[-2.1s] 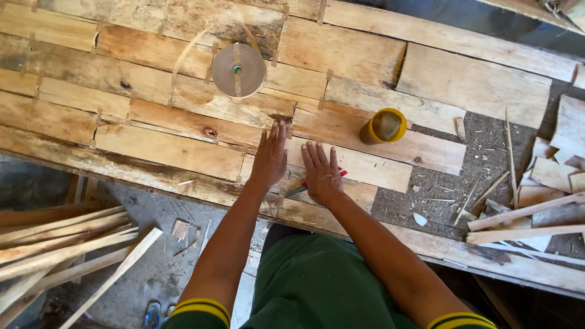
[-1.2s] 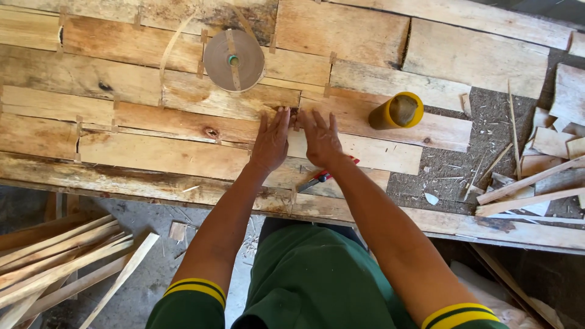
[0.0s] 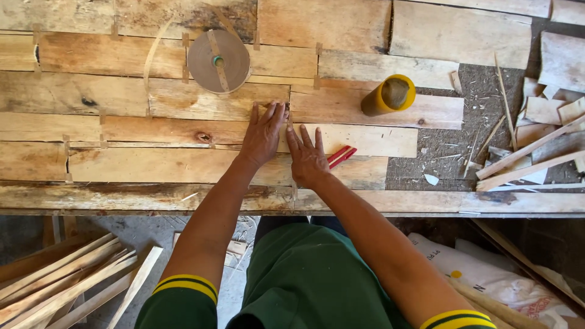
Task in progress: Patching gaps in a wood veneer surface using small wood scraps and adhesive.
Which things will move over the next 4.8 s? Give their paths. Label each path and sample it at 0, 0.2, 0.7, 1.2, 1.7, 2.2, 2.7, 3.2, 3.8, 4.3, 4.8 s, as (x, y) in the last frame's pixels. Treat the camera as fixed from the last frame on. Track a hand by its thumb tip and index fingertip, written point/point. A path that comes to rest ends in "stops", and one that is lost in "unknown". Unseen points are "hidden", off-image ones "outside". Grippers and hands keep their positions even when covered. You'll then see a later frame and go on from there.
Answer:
red utility knife: (336, 159) (336, 159) (336, 159) (336, 159) (336, 159) (315, 177) (319, 171) (242, 137) (213, 132) (292, 146) (299, 147)
strip of brown paper tape: (149, 62) (149, 62) (149, 62) (149, 62) (149, 62) (158, 102) (178, 122) (178, 164) (183, 170) (182, 178) (283, 177)
left hand: (277, 129)/(282, 102) (282, 124)/(283, 97) (290, 122)/(282, 92) (289, 128)/(293, 99) (182, 98)/(184, 93) (149, 94)/(149, 94) (174, 106)/(173, 99) (192, 132)/(188, 113) (201, 137)/(199, 117) (194, 141)/(182, 129) (276, 162)/(277, 157)
right hand: (298, 161)/(290, 128) (298, 158)/(295, 120) (299, 174)/(290, 140) (306, 179)/(303, 147) (355, 179)/(340, 157) (338, 174)/(330, 167) (342, 173)/(337, 171) (263, 143)/(258, 134) (238, 137)/(227, 132) (302, 150)/(299, 146) (304, 161)/(294, 157)

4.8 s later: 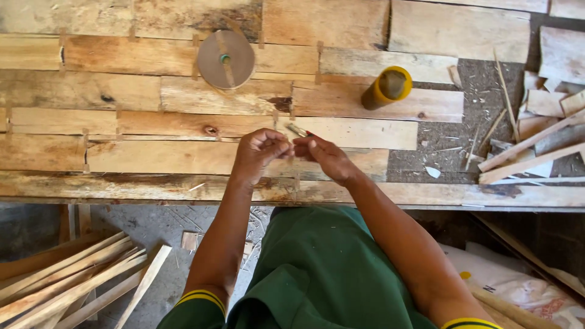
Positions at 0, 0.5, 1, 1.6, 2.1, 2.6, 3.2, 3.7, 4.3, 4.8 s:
strip of brown paper tape: (289, 151) (366, 152) (385, 141) (389, 75) (378, 77) (407, 102) (379, 75) (388, 86) (411, 74) (395, 80)
left hand: (283, 142)/(283, 138) (358, 124)/(365, 134) (384, 107)/(386, 115) (370, 69)/(358, 77) (386, 81)/(352, 85) (387, 83)/(353, 83) (380, 85)/(357, 81) (386, 82)/(357, 82) (382, 76)/(378, 82) (384, 76)/(381, 80)
right hand: (309, 144)/(300, 141) (370, 146)/(355, 146) (384, 154)/(380, 154) (398, 89)/(406, 82) (396, 93)/(404, 86) (428, 105)/(436, 96) (398, 87)/(408, 80) (408, 97)/(418, 89) (441, 88)/(452, 77) (419, 92)/(429, 80)

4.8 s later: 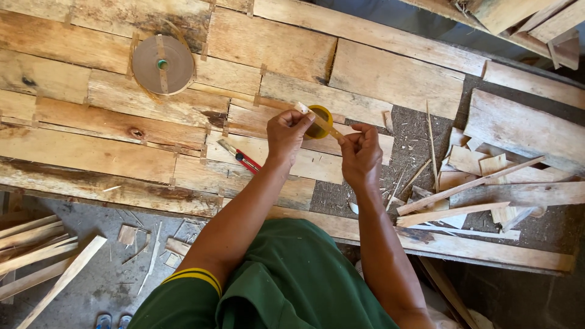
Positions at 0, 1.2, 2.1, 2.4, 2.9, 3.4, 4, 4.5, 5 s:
red utility knife: (242, 159) (242, 159) (242, 159) (242, 159) (237, 154) (245, 165) (335, 191) (340, 183) (340, 183)
strip of brown paper tape: (321, 122) (305, 113) (296, 111) (235, 106) (177, 115) (237, 126) (280, 89) (295, 83) (309, 74)
left hand: (313, 115)/(310, 119) (300, 106)/(296, 110) (293, 108)/(291, 116) (230, 96)/(224, 102) (181, 116)/(175, 119) (233, 96)/(229, 99) (290, 72)/(284, 75) (304, 71)/(297, 73) (321, 62)/(314, 64)
right hand: (342, 138)/(353, 128) (301, 141)/(332, 102) (307, 146)/(318, 112) (304, 143)/(308, 117) (249, 169)/(253, 152) (261, 176)/(259, 166) (351, 187)/(342, 175) (347, 47)/(344, 13) (349, 47)/(339, 13)

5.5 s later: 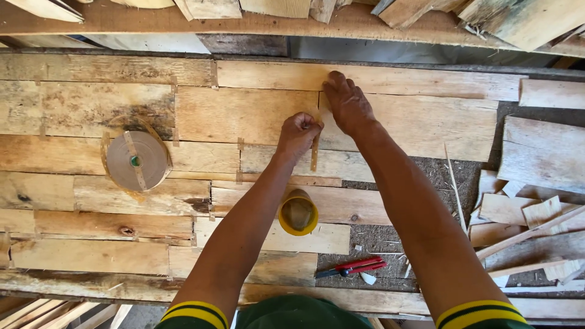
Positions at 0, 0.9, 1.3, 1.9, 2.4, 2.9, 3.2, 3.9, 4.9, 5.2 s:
strip of brown paper tape: (315, 146) (323, 133) (321, 133) (320, 129) stops
left hand: (322, 124)/(316, 126) (322, 113)/(320, 117) (320, 110)/(316, 115) (321, 108)/(319, 113) (323, 105)/(319, 115) (321, 101)/(320, 116) (321, 101)/(319, 116) (319, 103)/(319, 116) (309, 98)/(318, 111) (318, 107)/(316, 115)
right hand: (336, 104)/(324, 85) (334, 95)/(321, 70) (336, 98)/(324, 77) (327, 96)/(322, 91) (323, 96)/(325, 93) (323, 95)/(326, 92) (322, 95)/(325, 91) (321, 92)/(333, 89) (316, 101)/(333, 87) (317, 103)/(333, 80)

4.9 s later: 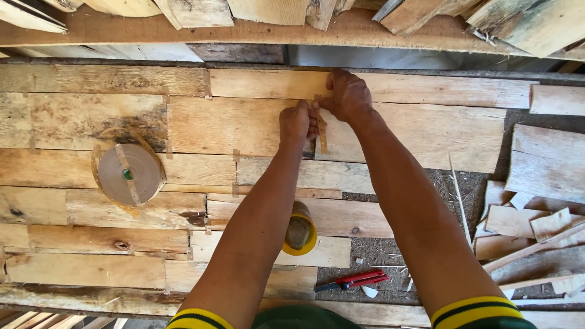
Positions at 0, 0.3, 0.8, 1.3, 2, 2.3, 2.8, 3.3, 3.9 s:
red utility knife: (354, 281) (354, 281) (354, 281) (354, 281) (354, 281) (354, 281) (354, 281) (342, 286) (392, 222)
left hand: (308, 101)/(317, 115) (318, 109)/(316, 118) (318, 111)/(317, 112) (317, 111)/(318, 113) (318, 112)/(320, 113) (318, 106)/(318, 109) (314, 108)/(317, 113) (317, 108)/(319, 112) (319, 110)/(320, 112)
right hand: (315, 104)/(332, 88) (317, 106)/(333, 81) (316, 105)/(330, 83) (317, 104)/(333, 85) (314, 91)/(333, 87) (320, 105)/(335, 87) (352, 133)/(344, 113) (354, 298)/(348, 274) (400, 220)/(398, 216)

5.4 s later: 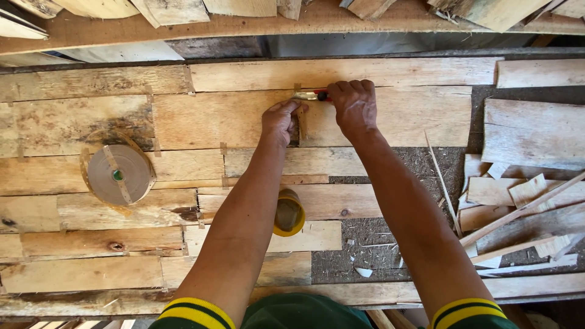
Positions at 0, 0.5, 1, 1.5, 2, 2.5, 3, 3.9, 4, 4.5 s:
red utility knife: (316, 95) (335, 101) (351, 227) (355, 252) stops
strip of brown paper tape: (302, 121) (301, 119) (247, 120) (279, 159) (307, 176) (315, 146) (338, 188) (304, 160) stops
left hand: (297, 100)/(298, 102) (292, 100)/(293, 99) (232, 109)/(236, 109) (277, 164)/(277, 159) (306, 181)/(307, 178) (297, 160)/(293, 142) (291, 159)/(303, 145) (288, 145)/(290, 128) (290, 148)/(292, 143) (301, 155)/(297, 159)
right hand: (338, 97)/(332, 95) (348, 111)/(350, 103) (361, 219)/(364, 221) (348, 199)/(348, 195) (313, 170)/(314, 167) (337, 145)/(336, 151) (344, 180)/(344, 179) (308, 145)/(310, 145) (306, 143)/(308, 144) (304, 142)/(307, 143)

